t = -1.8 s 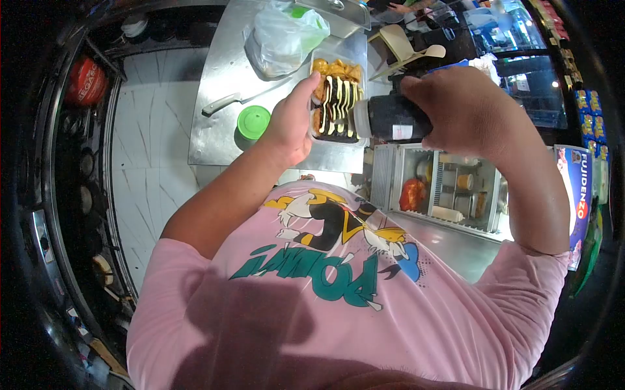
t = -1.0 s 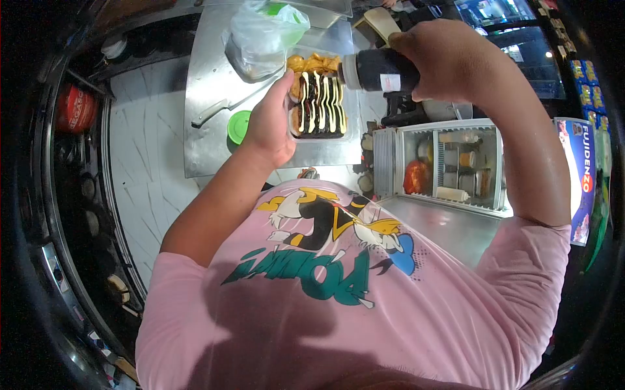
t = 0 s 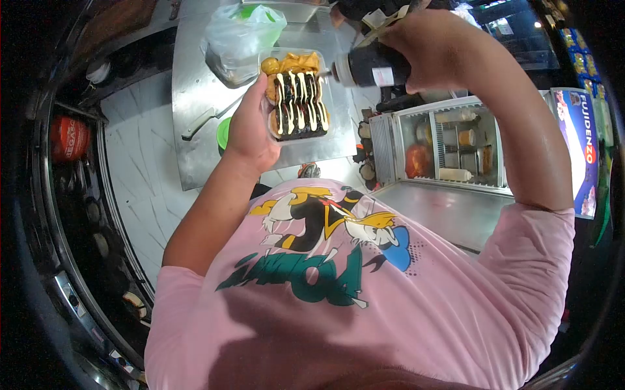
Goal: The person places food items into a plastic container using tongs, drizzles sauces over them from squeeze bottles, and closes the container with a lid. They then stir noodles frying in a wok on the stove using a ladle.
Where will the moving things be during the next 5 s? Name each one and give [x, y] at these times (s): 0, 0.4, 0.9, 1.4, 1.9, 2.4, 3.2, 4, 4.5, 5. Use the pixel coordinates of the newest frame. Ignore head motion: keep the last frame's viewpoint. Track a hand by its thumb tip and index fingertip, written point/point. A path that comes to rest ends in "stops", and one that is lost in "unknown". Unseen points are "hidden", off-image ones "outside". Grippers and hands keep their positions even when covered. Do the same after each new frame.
clear plastic food container with sauced food: [296, 94] [304, 87] [359, 89] [398, 94] [435, 91] [389, 94] [296, 122] [296, 120] [295, 119] [291, 122]
dark sauce squeeze bottle: [372, 67] [385, 107] [398, 135] [451, 137] [452, 131] stops
clear plastic container lid: hidden hidden hidden hidden hidden outside outside [356, 20] [325, 35] [291, 120]
left hand: [264, 74]/[291, 68] [270, 68]/[299, 64] [288, 67]/[321, 68] [347, 71]/[345, 70] [400, 77]/[395, 73] [331, 91]/[341, 84] [277, 109]/[289, 113] [280, 100]/[277, 114] [244, 104]/[256, 103] [281, 145]/[261, 128]
right hand: [419, 78]/[397, 48] [430, 114]/[412, 87] [394, 163]/[389, 130] [442, 132]/[450, 131] [452, 124]/[456, 131] [410, 113]/[404, 110] outside [366, 3]/outside [357, 44]/[351, 43] [317, 118]/[318, 115]

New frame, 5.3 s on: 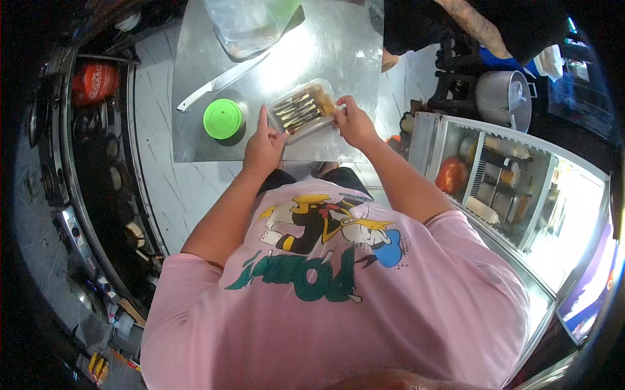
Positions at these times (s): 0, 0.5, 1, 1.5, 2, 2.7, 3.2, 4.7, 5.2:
clear plastic food container with sauced food: [302, 110] [305, 109] [310, 107] [313, 105] [306, 106] [308, 105] [307, 103] [317, 110] [314, 113]
clear plastic container lid: [302, 108] [305, 107] [310, 105] [314, 103] [306, 104] [308, 104] [307, 102] [320, 109] [316, 113]
glass refrigerator door: [532, 297] [532, 297] [532, 297] [532, 297] [532, 297] [532, 297] [532, 297] [532, 297] [530, 243]
left hand: [286, 134]/[261, 106] [287, 134]/[273, 98] [310, 126]/[295, 83] [312, 127]/[302, 82] [312, 122]/[300, 81] [315, 119]/[300, 84] [315, 117]/[304, 80] [312, 129]/[308, 82] [307, 101]/[292, 99]
right hand: [336, 110]/[340, 102] [336, 106]/[335, 84] [336, 109]/[332, 83] [335, 110]/[332, 85] [309, 104]/[309, 80] [310, 107]/[308, 81] [310, 98]/[309, 76] [393, 225]/[396, 228] [459, 170]/[452, 182]

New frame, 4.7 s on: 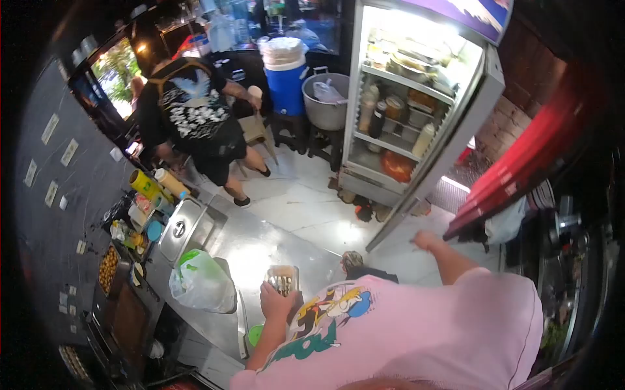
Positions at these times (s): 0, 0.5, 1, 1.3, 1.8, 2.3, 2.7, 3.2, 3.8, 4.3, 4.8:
clear plastic food container with sauced food: [282, 283] [287, 285] [282, 281] [281, 285] [282, 282] [281, 283] [280, 282] [276, 275] [274, 268] [279, 261] [282, 267]
clear plastic container lid: [282, 281] [287, 284] [282, 280] [280, 284] [281, 281] [281, 282] [280, 281] [275, 273] [273, 267] [278, 259] [281, 266]
glass refrigerator door: [444, 151] [424, 114] [403, 82] [400, 73] stops
left hand: [294, 291]/[263, 280] [276, 286]/[273, 293] [277, 286]/[282, 288] [278, 289]/[283, 293] [282, 289]/[287, 292] [281, 291]/[286, 292] [284, 290]/[288, 293] [274, 266]/[266, 284] [286, 260]/[261, 269] [292, 259]/[263, 259] [295, 271]/[263, 271]
right hand: [409, 243]/[415, 239] [361, 182]/[374, 187] [361, 181]/[362, 181] [359, 159]/[358, 159] [367, 134]/[368, 127] [369, 170]/[375, 172] [354, 168]/[359, 170] [365, 168]/[369, 170] [374, 176]/[376, 177] [367, 186]/[369, 186] [375, 227]/[380, 228]

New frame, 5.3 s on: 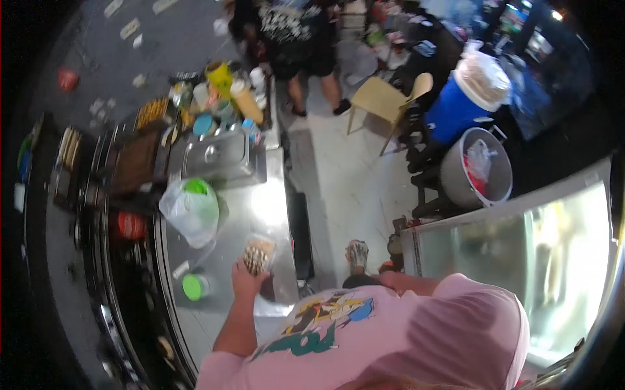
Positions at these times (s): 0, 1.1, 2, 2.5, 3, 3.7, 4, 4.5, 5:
clear plastic food container with sauced food: [258, 255] [264, 228] stops
clear plastic container lid: [258, 254] [263, 228] stops
small jar with green lid: [195, 287] [195, 287] [195, 287] [193, 286] [236, 356] outside hidden hidden hidden
left hand: [267, 273]/[240, 254] [250, 285]/[234, 280] [271, 389]/[273, 387] outside outside outside unknown
right hand: [369, 274]/[375, 280] [386, 260]/[384, 255] [262, 302]/[265, 292] [199, 300]/[178, 280] [248, 362]/[223, 359] outside [259, 388]/[261, 383] outside outside

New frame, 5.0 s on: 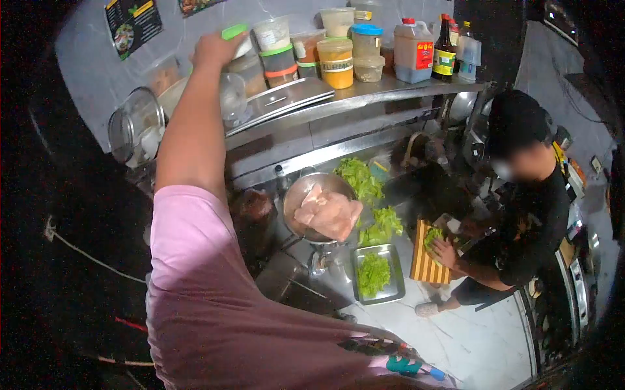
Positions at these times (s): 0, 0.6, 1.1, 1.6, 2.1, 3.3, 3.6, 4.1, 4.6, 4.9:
empty clear round plastic tub: [231, 96] [230, 97] [173, 63] [169, 69] hidden hidden hidden hidden hidden hidden
left hand: [247, 33]/[221, 34] [231, 101]/[230, 68] [170, 37]/[171, 43] [157, 38]/[143, 47] [307, 155]/[300, 140] [482, 349]/[480, 344] [512, 335]/[511, 331] unknown
right hand: [444, 363]/[442, 362] [441, 356]/[439, 354] [438, 351]/[436, 349] [438, 356]/[435, 355] [429, 372]/[424, 376] outside outside outside outside [559, 364]/[558, 364]

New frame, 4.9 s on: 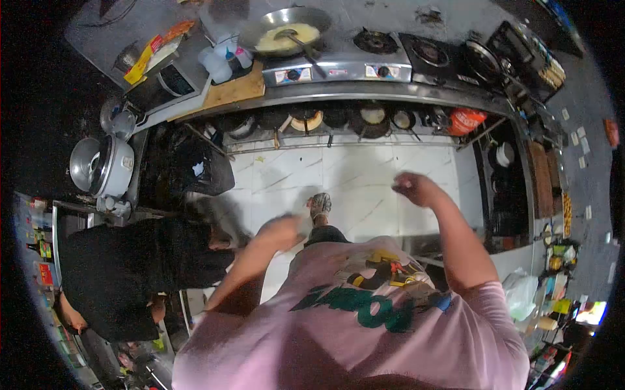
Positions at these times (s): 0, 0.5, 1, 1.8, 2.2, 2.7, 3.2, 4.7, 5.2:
long metal ladle with black handle: [303, 49] [295, 40] [298, 33] [324, 34] [294, 39] [288, 38] [325, 28] [325, 32] [290, 37]
left hand: [303, 237]/[302, 217] [251, 231]/[252, 235] [245, 187]/[247, 189] [254, 171]/[254, 175] [250, 184]/[252, 187] [247, 193]/[249, 197] [251, 178]/[251, 181] [247, 183]/[250, 186] [246, 191]/[247, 193]
right hand: [395, 186]/[399, 183] [305, 57]/[310, 45] [312, 42]/[312, 36] [362, 34]/[351, 26] [315, 46]/[312, 39] [308, 45]/[307, 39] [354, 30]/[344, 21] [352, 28]/[344, 21] [314, 41]/[309, 34]

